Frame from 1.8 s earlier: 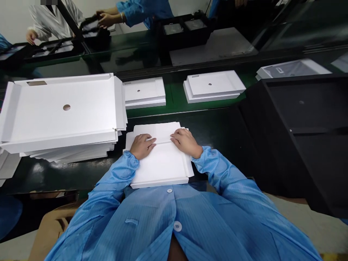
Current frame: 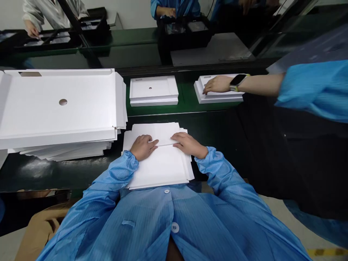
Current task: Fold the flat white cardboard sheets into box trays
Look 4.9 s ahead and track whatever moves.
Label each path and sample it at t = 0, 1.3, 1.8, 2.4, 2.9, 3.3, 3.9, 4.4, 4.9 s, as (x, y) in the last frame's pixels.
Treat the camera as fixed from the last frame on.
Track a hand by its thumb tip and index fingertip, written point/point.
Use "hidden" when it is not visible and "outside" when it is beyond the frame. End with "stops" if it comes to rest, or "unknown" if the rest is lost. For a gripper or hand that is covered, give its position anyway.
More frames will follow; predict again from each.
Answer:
left hand: (156, 147)/(158, 141) (156, 148)/(156, 146) (158, 148)/(158, 148) (158, 149)/(159, 151) (157, 149)/(159, 150) (157, 150)/(158, 149) (140, 148)/(142, 145) (140, 150)/(142, 147) (142, 151)/(144, 145)
right hand: (173, 144)/(169, 139) (175, 144)/(178, 146) (164, 149)/(165, 148) (165, 149)/(166, 151) (164, 150)/(165, 151) (161, 150)/(163, 151) (166, 148)/(166, 149) (161, 150)/(161, 146) (149, 149)/(153, 147)

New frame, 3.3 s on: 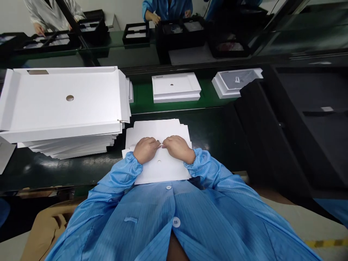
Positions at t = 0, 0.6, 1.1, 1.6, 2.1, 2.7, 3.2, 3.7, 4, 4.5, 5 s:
white cardboard tray sheet: (160, 161) (162, 160) (162, 160) (162, 160) (163, 160) (163, 160) (164, 160) (165, 159) (165, 158) (169, 153) (163, 152)
left hand: (159, 145)/(159, 145) (142, 144)/(143, 141) (142, 145)/(144, 143) (144, 146)/(146, 142) (147, 144)/(148, 139) (147, 145)/(147, 144) (148, 144)/(150, 144) (148, 142)/(149, 142) (148, 142)/(149, 142) (142, 153)/(141, 144) (133, 148)/(131, 146)
right hand: (162, 146)/(165, 146) (167, 143)/(167, 144) (163, 145)/(162, 142) (151, 145)/(154, 143) (151, 144)/(156, 144) (150, 146)/(157, 146) (153, 145)/(158, 146) (158, 144)/(159, 143) (158, 143)/(161, 144) (170, 136)/(171, 138) (185, 143)/(182, 142)

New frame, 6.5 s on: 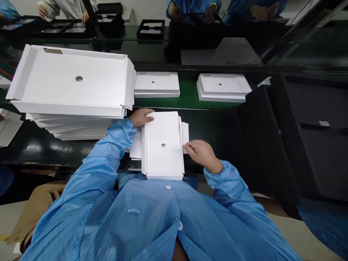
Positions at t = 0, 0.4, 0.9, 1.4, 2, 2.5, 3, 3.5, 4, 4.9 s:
white cardboard tray sheet: (163, 146) (160, 145) (161, 147) (160, 149) (161, 155) (161, 155) (160, 153) stops
left hand: (154, 120)/(155, 113) (148, 123)/(147, 106) (146, 125)/(147, 120) (144, 128)/(146, 125) (153, 139)/(152, 133) (152, 135)/(153, 133) (150, 131)/(153, 132) (158, 130)/(157, 131) (156, 130)/(157, 130) (156, 127)/(156, 124)
right hand: (183, 145)/(185, 147) (171, 118)/(169, 116) (173, 124)/(173, 118) (172, 128)/(171, 123) (165, 139)/(165, 130) (162, 136)/(163, 131) (163, 130)/(164, 132) (160, 131)/(162, 131) (160, 129)/(161, 130) (160, 127)/(160, 123)

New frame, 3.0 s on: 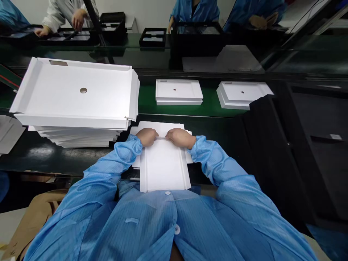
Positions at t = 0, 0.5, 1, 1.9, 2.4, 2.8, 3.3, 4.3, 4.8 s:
left hand: (154, 139)/(156, 140) (162, 138)/(161, 138) (160, 137)/(160, 137) (159, 135)/(160, 131) (157, 134)/(158, 132) (151, 135)/(156, 131) (149, 134)/(154, 133) (152, 134)/(150, 125) (148, 135)/(145, 137)
right hand: (167, 138)/(167, 139) (164, 139)/(166, 138) (164, 137)/(165, 137) (164, 135)/(164, 130) (167, 134)/(167, 131) (169, 133)/(168, 132) (175, 133)/(173, 134) (175, 133)/(171, 132) (173, 133)/(171, 131)

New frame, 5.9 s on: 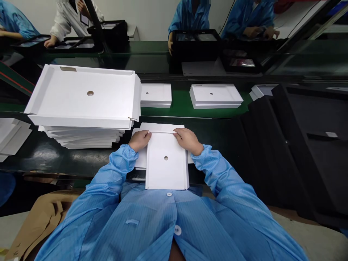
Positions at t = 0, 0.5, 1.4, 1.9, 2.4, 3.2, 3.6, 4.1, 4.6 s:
white cardboard tray sheet: (166, 158) (165, 154) (169, 149) (183, 146) (158, 133) (92, 98) (92, 98) (94, 104) (77, 102)
right hand: (175, 134)/(172, 131) (179, 138)/(178, 131) (194, 156)/(195, 151) (225, 149)/(224, 142) (202, 146)/(199, 144) (193, 153)/(192, 149) (191, 152)/(193, 146) (140, 99)/(133, 101) (116, 94)/(119, 96)

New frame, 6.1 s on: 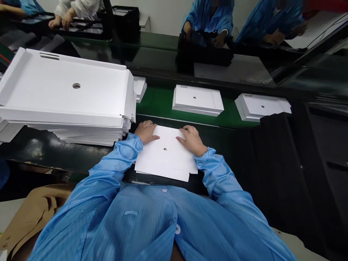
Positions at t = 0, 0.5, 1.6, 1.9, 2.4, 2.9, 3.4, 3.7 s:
flat white cardboard sheet: (165, 150) (164, 155) (164, 167) (164, 167) (164, 166) (164, 164) (165, 160) (165, 160)
left hand: (158, 137)/(156, 126) (154, 141)/(153, 131) (161, 154)/(160, 144) (163, 155)/(162, 145) (162, 152)/(163, 143) (162, 140)/(156, 142) (164, 135)/(164, 122) (169, 133)/(170, 124)
right hand: (178, 137)/(179, 130) (176, 142)/(176, 134) (167, 159)/(169, 145) (165, 158)/(168, 146) (168, 160)/(170, 146) (167, 139)/(171, 136) (174, 131)/(172, 122) (170, 130)/(166, 124)

